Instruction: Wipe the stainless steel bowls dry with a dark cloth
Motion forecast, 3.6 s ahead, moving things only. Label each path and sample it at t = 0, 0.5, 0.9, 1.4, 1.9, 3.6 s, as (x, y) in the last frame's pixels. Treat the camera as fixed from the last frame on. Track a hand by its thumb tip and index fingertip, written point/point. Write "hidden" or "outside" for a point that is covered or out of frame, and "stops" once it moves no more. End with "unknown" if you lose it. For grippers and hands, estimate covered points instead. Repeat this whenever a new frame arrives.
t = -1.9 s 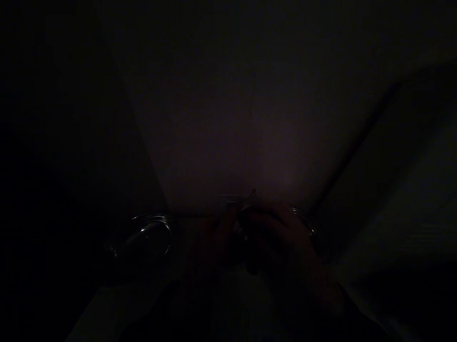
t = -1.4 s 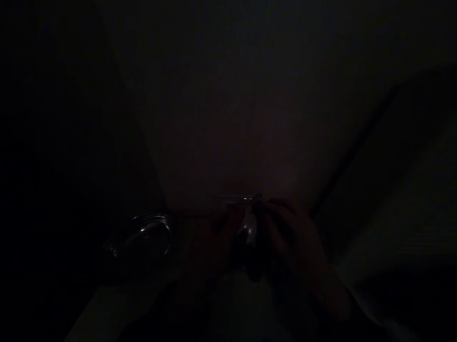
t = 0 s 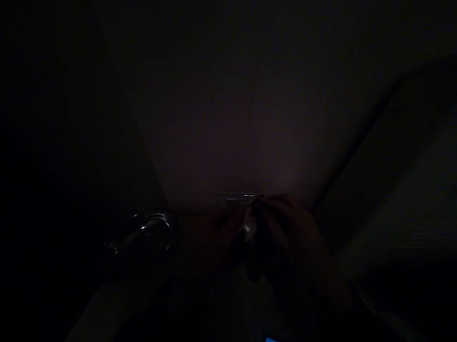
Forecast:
stainless steel bowl: (244, 230) (242, 230) (243, 225) (237, 218) (236, 216) (233, 215)
dark cloth: (262, 242) (259, 238) (262, 237) (256, 234) (244, 240) (244, 237)
left hand: (242, 206)/(245, 216) (240, 206)/(241, 217) (231, 200)/(234, 211) (225, 194)/(230, 205) (224, 195)/(230, 205) (226, 196)/(240, 202)
right hand: (260, 216)/(252, 206) (257, 220)/(248, 209) (259, 218)/(248, 206) (259, 226)/(248, 211) (246, 239)/(231, 230) (246, 235)/(232, 217)

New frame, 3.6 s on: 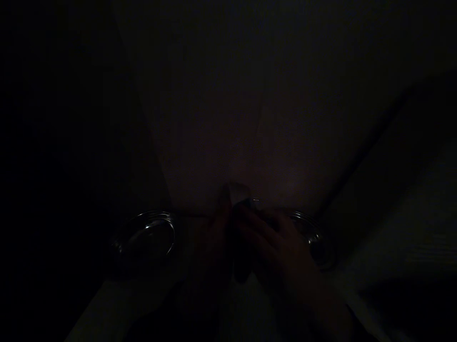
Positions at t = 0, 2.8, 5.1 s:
stainless steel bowl: (236, 219) hidden (246, 223)
dark cloth: (246, 241) (243, 236) (247, 257)
right hand: (248, 240)/(234, 221) (250, 244)/(241, 227) (256, 237)/(246, 218)

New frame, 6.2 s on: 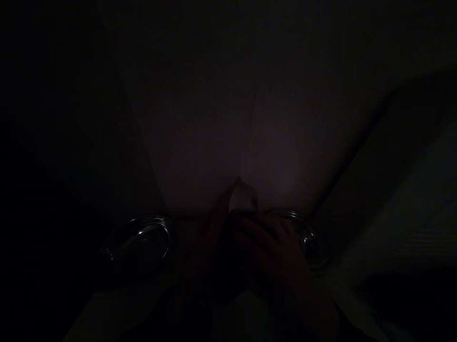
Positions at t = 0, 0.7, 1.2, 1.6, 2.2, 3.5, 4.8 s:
left hand: (226, 203)/(235, 209) (238, 213)/(243, 218) (235, 212)/(240, 218) (230, 209)/(233, 206) (228, 209)/(233, 210) (222, 205)/(228, 208) unknown
right hand: (241, 250)/(232, 235) (252, 241)/(241, 225) (253, 238)/(244, 220) (249, 241)/(239, 225) (244, 246)/(235, 229) (246, 241)/(235, 223) (246, 239)/(236, 221)

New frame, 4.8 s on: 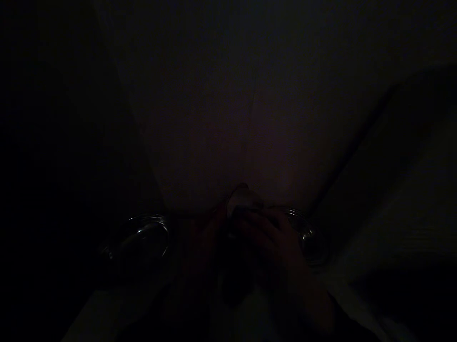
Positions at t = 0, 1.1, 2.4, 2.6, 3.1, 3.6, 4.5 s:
dark cloth: (239, 255) (239, 259) (239, 254) (241, 254) (254, 256) (253, 253) (240, 255)
right hand: (247, 236)/(237, 218) (251, 237)/(239, 218) (243, 245)/(233, 228) (246, 241)/(235, 222) (262, 222)/(251, 207) (262, 221)/(252, 206) (249, 236)/(238, 217)

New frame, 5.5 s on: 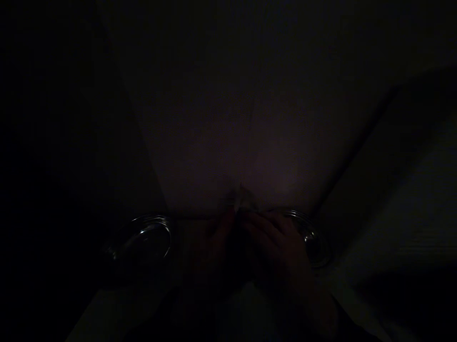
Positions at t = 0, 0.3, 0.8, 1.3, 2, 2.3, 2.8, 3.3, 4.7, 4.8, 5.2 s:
dark cloth: (241, 253) (241, 255) (266, 243) (270, 249) (268, 243) (264, 240) (261, 234) (261, 239) (248, 251) (247, 248) (251, 248)
left hand: (238, 210)/(242, 217) (235, 210)/(241, 217) (221, 204)/(224, 210) (215, 202)/(223, 209) (232, 207)/(235, 212) (239, 208)/(242, 209) (242, 210)/(248, 211) unknown
right hand: (251, 237)/(239, 221) (248, 237)/(239, 216) (278, 212)/(273, 202) (277, 217)/(276, 200) (271, 218)/(269, 200) (263, 231)/(256, 201) (259, 233)/(251, 203) (265, 235)/(257, 210) (250, 247)/(239, 214) (252, 242)/(240, 211) (250, 241)/(242, 213)

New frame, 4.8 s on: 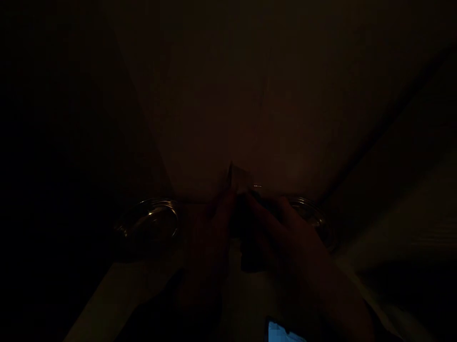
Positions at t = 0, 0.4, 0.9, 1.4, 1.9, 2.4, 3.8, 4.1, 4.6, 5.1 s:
stainless steel bowl: (238, 198) (241, 199) (242, 201) (242, 201) (245, 199) (245, 201) (246, 211) (249, 216) (251, 217) (250, 220)
dark cloth: (251, 230) (255, 230) (255, 231) (254, 232) (253, 231) (254, 230) (261, 227) (268, 227) stops
left hand: (236, 187)/(244, 192) (240, 190)/(247, 194) (238, 191)/(243, 195) (237, 190)/(241, 192) (238, 189)/(241, 189) (238, 191)/(241, 195) (244, 195)/(247, 193) (247, 195)/(253, 204) (250, 197)/(254, 207) (248, 200)/(253, 208)
right hand: (257, 224)/(245, 193) (254, 223)/(247, 195) (253, 225)/(243, 196) (256, 225)/(242, 200) (250, 227)/(243, 202) (252, 224)/(244, 197) (259, 220)/(249, 195) (266, 210)/(258, 191) (273, 206)/(264, 189) (272, 207)/(262, 191)

